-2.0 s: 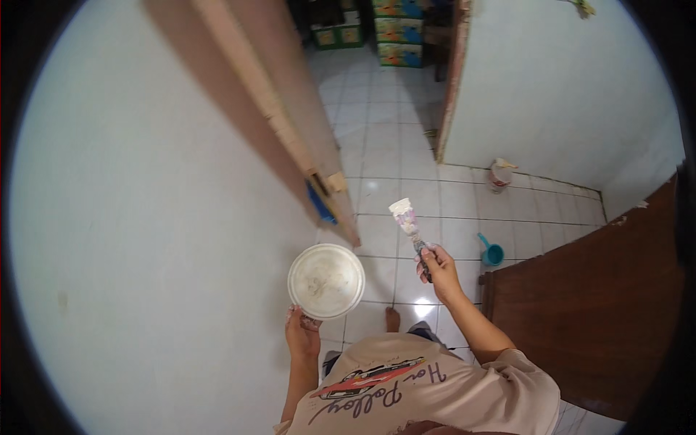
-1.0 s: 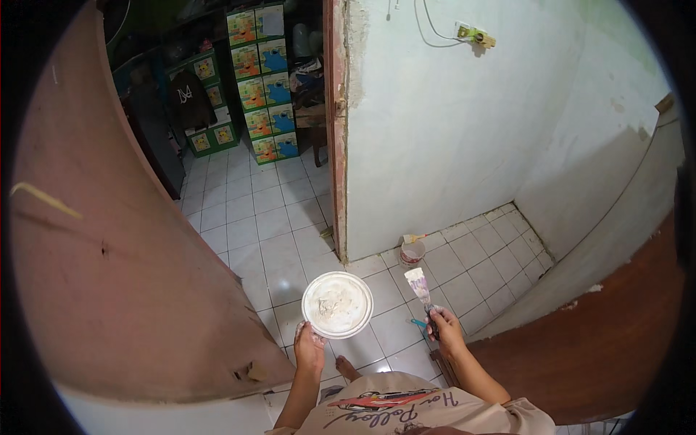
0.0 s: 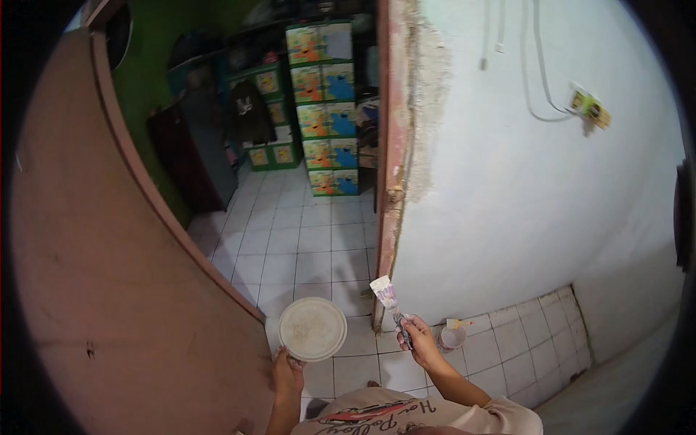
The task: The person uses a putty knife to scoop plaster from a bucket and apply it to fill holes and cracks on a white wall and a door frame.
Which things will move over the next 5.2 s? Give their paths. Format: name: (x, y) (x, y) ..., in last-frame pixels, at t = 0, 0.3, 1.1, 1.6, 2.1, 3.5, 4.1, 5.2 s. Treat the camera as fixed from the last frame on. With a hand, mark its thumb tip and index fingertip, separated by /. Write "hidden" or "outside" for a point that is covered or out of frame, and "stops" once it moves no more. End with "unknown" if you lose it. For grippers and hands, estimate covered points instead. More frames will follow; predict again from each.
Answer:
round white bucket lid with plaster: (313, 328) (314, 317) (270, 245) (239, 241) (228, 230) (221, 228) (212, 238) (195, 252)
putty knife with dark handle: (396, 311) (396, 298) (321, 220) (255, 200) (225, 187) (174, 193) (125, 176) (85, 168)
left hand: (285, 348)/(285, 348) (288, 336)/(289, 332) (251, 261)/(254, 260) (227, 259)/(228, 257) (227, 245)/(226, 244) (238, 223)/(238, 224) (229, 233)/(227, 236) (212, 241)/(209, 247)
right hand: (403, 321)/(400, 323) (405, 304)/(401, 307) (327, 223)/(324, 224) (263, 198)/(261, 201) (231, 183)/(232, 187) (176, 188)/(177, 192) (129, 173)/(129, 176) (89, 169)/(86, 161)

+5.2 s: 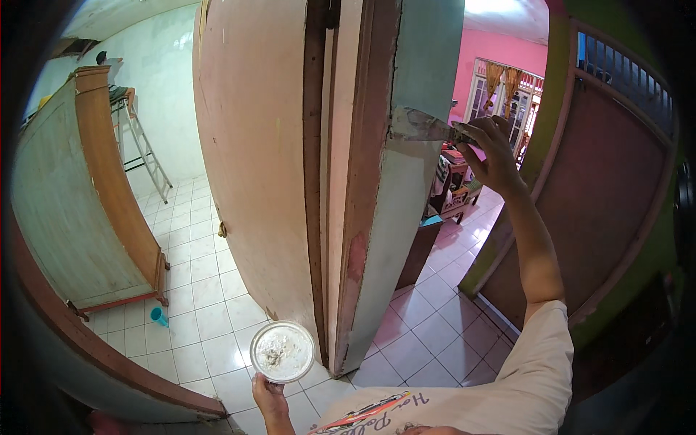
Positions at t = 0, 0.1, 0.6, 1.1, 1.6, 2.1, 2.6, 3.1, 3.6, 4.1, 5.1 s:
round white bucket lid with plaster: (282, 352) (283, 354) (286, 355) (288, 357) (288, 357) (291, 356) (293, 360) (292, 364) stops
putty knife with dark handle: (446, 132) (444, 129) (440, 128) (454, 132) (456, 125) (460, 116) (453, 126) (455, 117) (447, 148) (444, 169) (445, 153)
left hand: (259, 374)/(263, 368) (261, 375)/(265, 368) (263, 376)/(266, 369) (265, 378)/(269, 371) (264, 377)/(268, 371) (267, 375)/(271, 370) (269, 377)/(272, 372) (268, 381)/(272, 376) stops
right hand: (461, 145)/(459, 124) (460, 142)/(458, 121) (457, 139)/(455, 122) (470, 147)/(470, 128) (475, 145)/(475, 123) (482, 140)/(482, 117) (475, 143)/(476, 121) (475, 141)/(477, 118) (466, 171)/(467, 147) (462, 190)/(465, 165) (457, 183)/(464, 159)

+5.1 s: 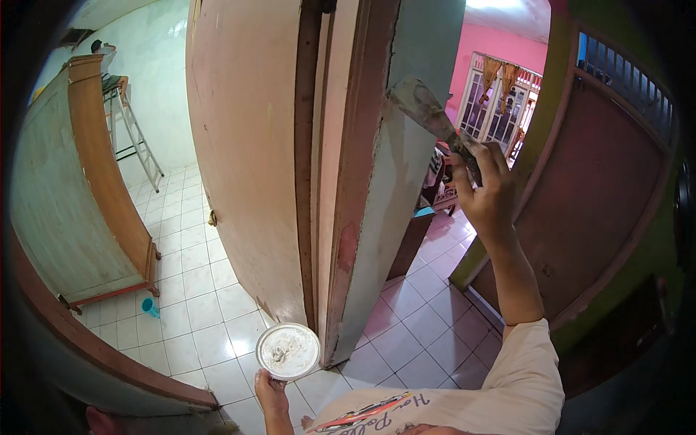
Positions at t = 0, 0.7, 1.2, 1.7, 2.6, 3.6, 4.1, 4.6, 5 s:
round white bucket lid with plaster: (287, 352) (282, 346) (279, 339) (281, 341) hidden (289, 348) stops
putty knife with dark handle: (445, 130) (405, 209) (337, 338) (327, 330) (326, 318) (379, 251) (430, 164) (440, 110) (437, 119)
right hand: (456, 161)/(463, 137) (414, 233)/(418, 214) (350, 333)/(346, 337) (338, 322)/(335, 326) (337, 311)/(331, 312) (404, 262)/(393, 252) (446, 185)/(448, 162) (457, 130)/(458, 104) (457, 137)/(457, 114)

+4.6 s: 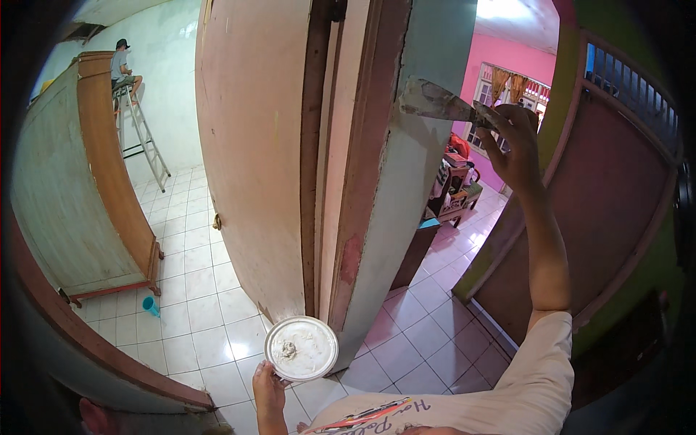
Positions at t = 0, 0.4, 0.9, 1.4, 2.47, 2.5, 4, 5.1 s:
putty knife with dark handle: (465, 112) (462, 121) (454, 131) (457, 131) (466, 126) (463, 130) (467, 111) (437, 189)
right hand: (480, 131)/(482, 106) (480, 138)/(480, 116) (472, 148)/(471, 126) (475, 149)/(476, 127) (485, 148)/(481, 123) (485, 152)/(481, 126) (491, 136)/(488, 108) (445, 213)/(453, 193)

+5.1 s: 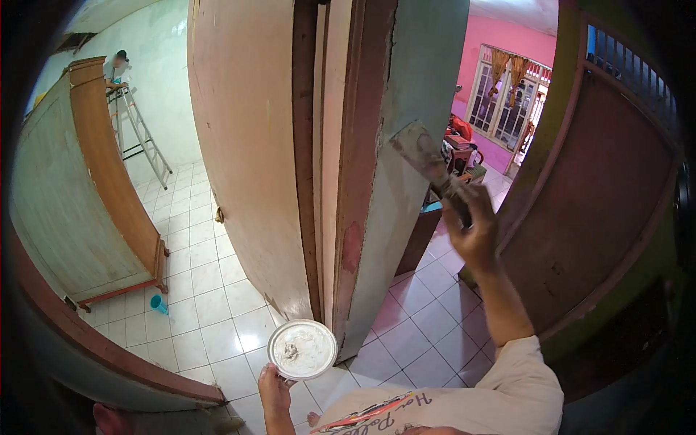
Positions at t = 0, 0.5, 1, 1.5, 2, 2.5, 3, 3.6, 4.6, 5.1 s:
putty knife with dark handle: (438, 177) (434, 160) (442, 141) (447, 136) (447, 130) (457, 104) (456, 86) (456, 86) (389, 313) (356, 340)
right hand: (447, 203)/(456, 181) (447, 188)/(455, 163) (460, 166)/(460, 141) (466, 160)/(466, 133) (466, 157)/(466, 132) (480, 134)/(479, 108) (484, 109)/(477, 82) (478, 116)/(478, 97) (395, 327)/(399, 317) (375, 344)/(369, 333)

